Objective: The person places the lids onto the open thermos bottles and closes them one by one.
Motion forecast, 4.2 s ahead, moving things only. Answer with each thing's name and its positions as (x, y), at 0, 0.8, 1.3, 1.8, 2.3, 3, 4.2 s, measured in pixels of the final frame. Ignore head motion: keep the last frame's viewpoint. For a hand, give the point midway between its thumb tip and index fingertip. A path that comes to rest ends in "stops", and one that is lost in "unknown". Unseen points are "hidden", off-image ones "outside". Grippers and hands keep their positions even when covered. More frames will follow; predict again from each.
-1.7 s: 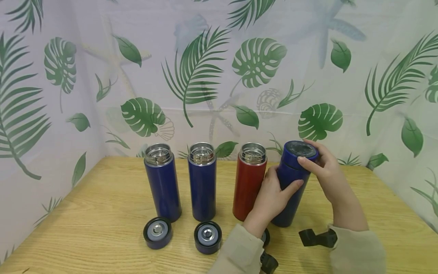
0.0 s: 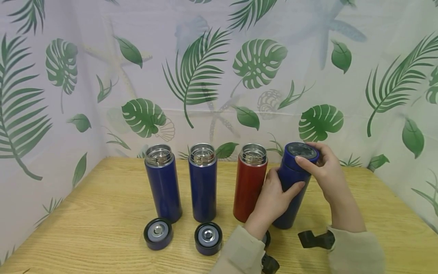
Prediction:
right hand: (300, 149) (303, 149) (301, 150) (300, 149) (302, 150) (300, 150) (317, 148)

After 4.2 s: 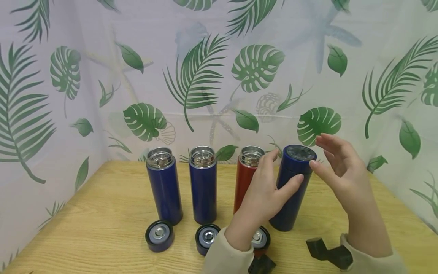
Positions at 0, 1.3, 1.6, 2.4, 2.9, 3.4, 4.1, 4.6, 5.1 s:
left hand: (290, 160) (259, 176) (258, 180) (250, 196) (251, 204) (251, 207) (253, 210) stops
right hand: (314, 149) (287, 172) (279, 177) (260, 192) (253, 204) (250, 214) (247, 230) (250, 236) (251, 236)

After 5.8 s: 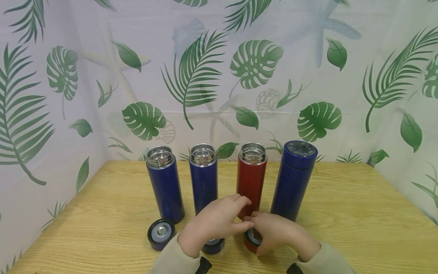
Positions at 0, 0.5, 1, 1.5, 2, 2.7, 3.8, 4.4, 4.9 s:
left hand: (255, 209) (256, 209) (255, 206) (254, 193) (253, 186) (251, 176) (254, 164) (254, 160) (252, 160)

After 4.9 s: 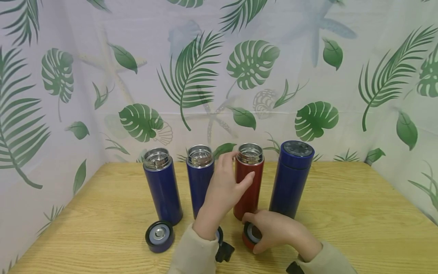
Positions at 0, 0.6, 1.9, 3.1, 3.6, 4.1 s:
red thermos lid: (255, 237) (253, 237) (254, 222) (270, 190) (272, 163) (268, 159)
red thermos bottle: (248, 183) (248, 183) (247, 185) (248, 198) (248, 202) (247, 204)
left hand: (249, 160) (249, 162) (251, 169) (255, 180) stops
right hand: (253, 229) (253, 231) (252, 212) (267, 180) (275, 157) (275, 155)

